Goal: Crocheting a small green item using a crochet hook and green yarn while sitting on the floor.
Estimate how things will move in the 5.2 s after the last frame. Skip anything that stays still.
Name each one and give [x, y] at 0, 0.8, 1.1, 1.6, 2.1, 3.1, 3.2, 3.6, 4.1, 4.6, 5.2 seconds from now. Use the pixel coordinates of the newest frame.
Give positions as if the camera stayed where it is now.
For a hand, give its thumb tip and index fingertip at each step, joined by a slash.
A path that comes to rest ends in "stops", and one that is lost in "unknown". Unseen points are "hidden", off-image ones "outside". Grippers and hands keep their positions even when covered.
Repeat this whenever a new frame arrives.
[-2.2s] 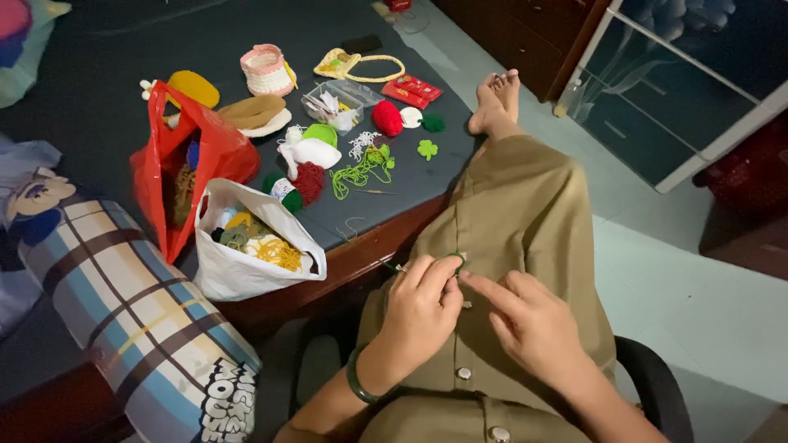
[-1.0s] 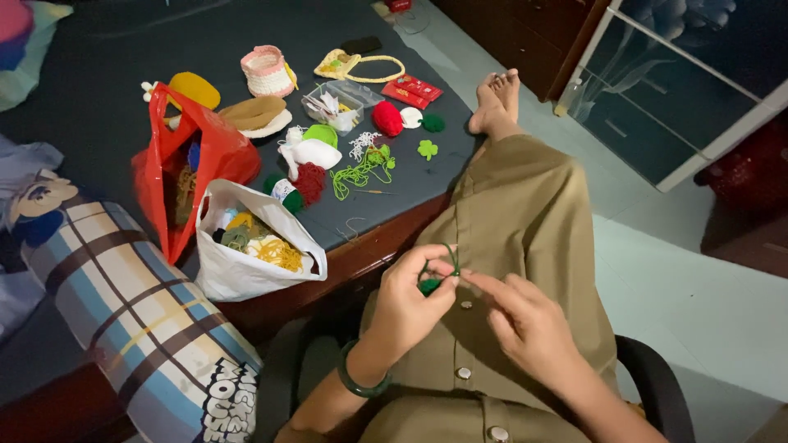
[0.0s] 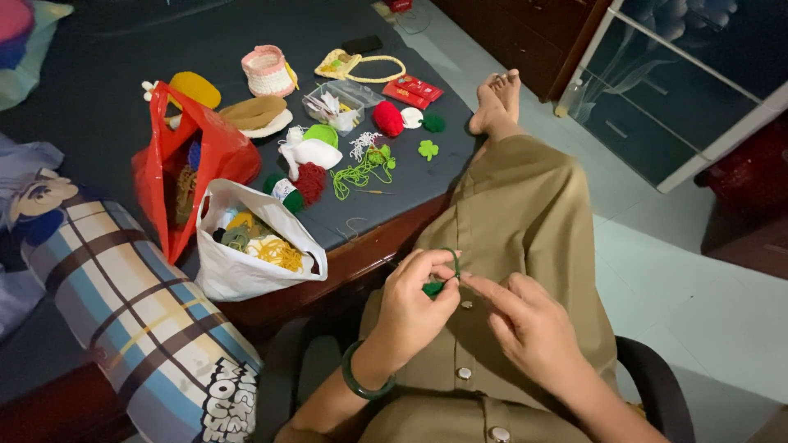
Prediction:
small dark green crochet piece: [435, 288] [431, 287] [430, 287] [433, 291] [430, 291] [469, 281] [469, 281] [441, 284] [428, 277] [431, 280] [445, 283]
left hand: [450, 283]/[453, 256] [449, 285]/[451, 264] [449, 285]/[450, 268] [450, 286]/[452, 268] [452, 291]/[455, 260] [468, 284]/[473, 267] [472, 284]/[474, 270] [458, 289]/[460, 250] [448, 288]/[454, 249] [443, 284]/[452, 259] [463, 295]/[465, 290]
right hand: [499, 317]/[470, 279] [491, 313]/[463, 280] [489, 312]/[462, 283] [488, 314]/[464, 282] [483, 307]/[462, 283] [488, 297]/[477, 274] [494, 288]/[487, 271] [485, 301]/[472, 275] [486, 303]/[476, 286] [491, 312]/[474, 294] [496, 298]/[478, 271]

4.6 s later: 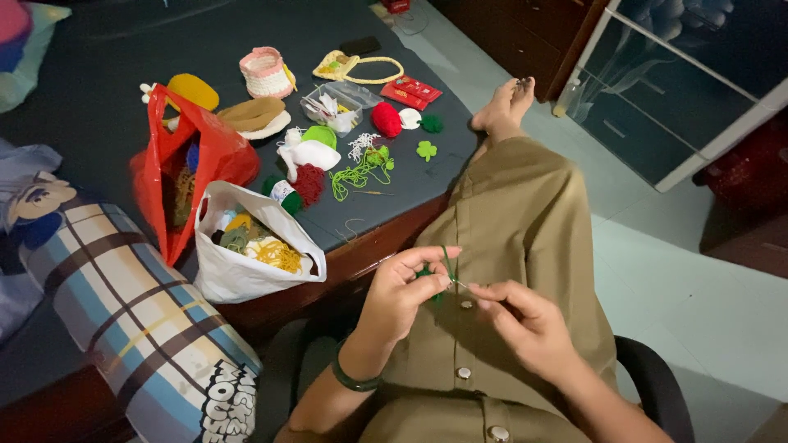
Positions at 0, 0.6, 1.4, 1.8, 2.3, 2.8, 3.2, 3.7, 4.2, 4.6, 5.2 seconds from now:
small dark green crochet piece: [430, 279] [443, 282] [435, 281] [437, 276] [440, 285] [432, 281] [436, 287] [451, 284] [451, 284] [457, 282] [460, 289]
yellow-handled crochet hook: [472, 289] [488, 288] [483, 289] [484, 288] [482, 289] hidden hidden hidden hidden hidden hidden
left hand: [441, 283]/[450, 258] [461, 294]/[463, 289] [452, 290]/[457, 276] [451, 286]/[457, 267] [444, 275]/[455, 262] [448, 283]/[457, 274] [450, 288]/[462, 277] [449, 290]/[472, 272] [451, 289]/[469, 269] stops
right hand: [489, 311]/[472, 293] [494, 297]/[476, 270] [493, 298]/[473, 275] [492, 294]/[473, 270] [491, 299]/[474, 275] [508, 317]/[470, 288] [507, 315]/[472, 287] [509, 316]/[471, 285] [504, 314]/[470, 285] [504, 311]/[474, 282] [503, 317]/[470, 290]

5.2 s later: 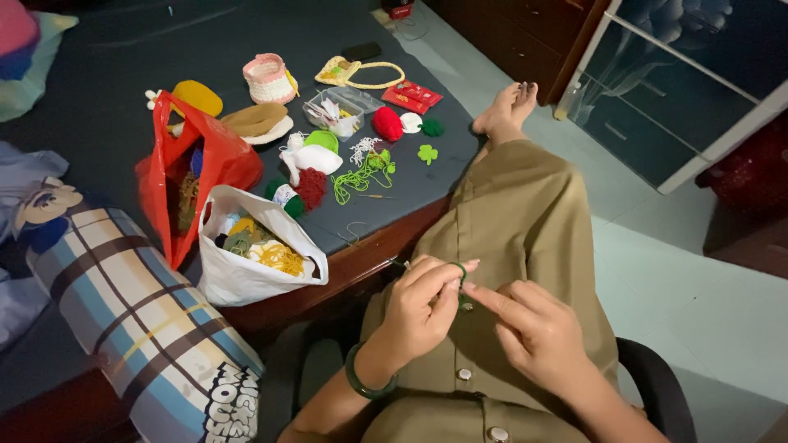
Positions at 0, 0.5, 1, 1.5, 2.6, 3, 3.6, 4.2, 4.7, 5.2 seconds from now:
small dark green crochet piece: [461, 290] [461, 297] [455, 291] [460, 297] [460, 295] [451, 290] [465, 292] [447, 292] [451, 288] [445, 285]
left hand: [453, 285]/[472, 267] [459, 287]/[470, 273] [457, 293]/[465, 278] [453, 279]/[469, 259] [445, 276]/[468, 260] [462, 294]/[473, 258] [464, 290]/[464, 250] [450, 286]/[462, 253] [462, 291]/[476, 273] [458, 291]/[468, 265]
right hand: [504, 318]/[471, 291] [502, 321]/[472, 288] [496, 317]/[471, 287] [496, 318]/[470, 287] [493, 316]/[471, 287] [491, 314]/[472, 285] [492, 298]/[483, 277] [498, 310]/[471, 279] [499, 296]/[481, 269] [497, 300]/[481, 275]

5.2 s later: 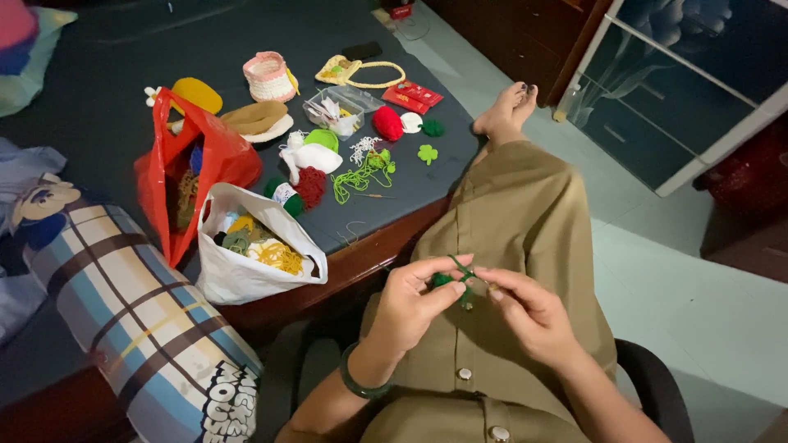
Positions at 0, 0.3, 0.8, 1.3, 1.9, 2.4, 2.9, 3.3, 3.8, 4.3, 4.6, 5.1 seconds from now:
small dark green crochet piece: [446, 284] [443, 285] [439, 288] [441, 289] [439, 290] [439, 292] [440, 291] [455, 292] [456, 292] [460, 294] [462, 296] [462, 286]
left hand: [459, 290]/[468, 265] [457, 293]/[464, 275] [455, 292]/[464, 269] [453, 293]/[458, 280] [455, 294]/[460, 270] [454, 294]/[462, 275] [452, 293]/[462, 273] [453, 283]/[468, 266] [456, 286]/[466, 270] [456, 284]/[462, 269] [458, 283]/[465, 266] [453, 272]/[466, 257]
right hand: [497, 300]/[481, 275] [508, 312]/[479, 287] [506, 312]/[475, 285] [504, 313]/[473, 285] [510, 319]/[476, 290] [509, 316]/[474, 286] [506, 319]/[473, 288] [507, 316]/[474, 285] [506, 318]/[475, 286] [498, 320]/[474, 286] [497, 314]/[475, 285] [497, 310]/[477, 279]

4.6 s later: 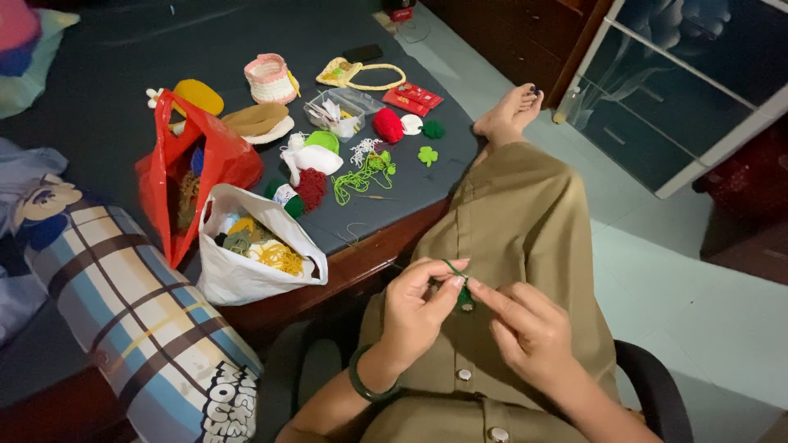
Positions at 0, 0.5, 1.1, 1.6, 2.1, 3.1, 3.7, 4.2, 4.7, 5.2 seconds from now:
small dark green crochet piece: [462, 297] [462, 287] [471, 291] [458, 291] [443, 293] [446, 286] [443, 289] [445, 290] stops
left hand: [458, 284]/[465, 266] [454, 273]/[466, 258] [468, 285]/[475, 260] [453, 287]/[459, 254] [442, 287]/[459, 262] [453, 296]/[461, 278] [452, 298]/[461, 283] [453, 296]/[462, 277] stops

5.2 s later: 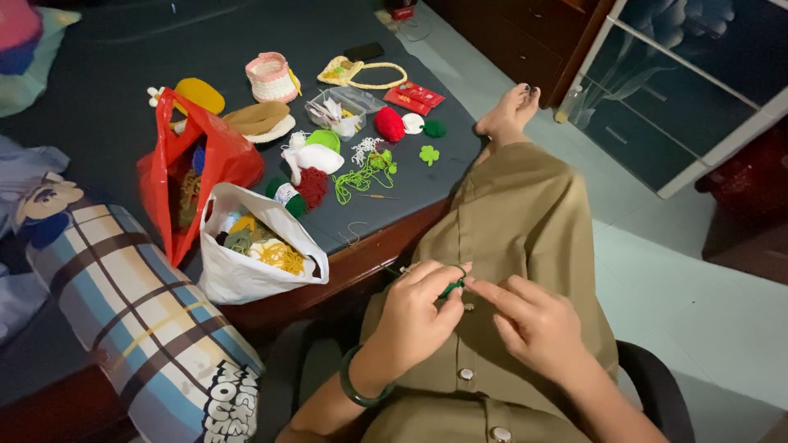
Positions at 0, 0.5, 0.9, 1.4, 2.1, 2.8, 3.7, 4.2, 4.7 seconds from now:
small dark green crochet piece: [451, 289] [453, 288] [452, 287] [466, 283] [447, 286] [452, 288] [465, 286] [454, 296] [452, 306]
yellow-handled crochet hook: hidden hidden hidden [486, 283] [487, 291] [489, 299] [493, 293] [495, 298] hidden
left hand: [454, 294]/[465, 275] [454, 293]/[467, 271] [455, 294]/[466, 271] [474, 290]/[474, 267] [452, 295]/[458, 285] [456, 301]/[477, 265] [463, 291]/[471, 256] [456, 300]/[468, 271] [448, 296]/[471, 281]
right hand: [503, 314]/[475, 283] [501, 313]/[473, 283] [500, 314]/[473, 281] [494, 293]/[488, 279] [502, 309]/[475, 279] [498, 305]/[476, 280] [500, 301]/[478, 279] [503, 307]/[483, 292] [518, 329]/[476, 304]

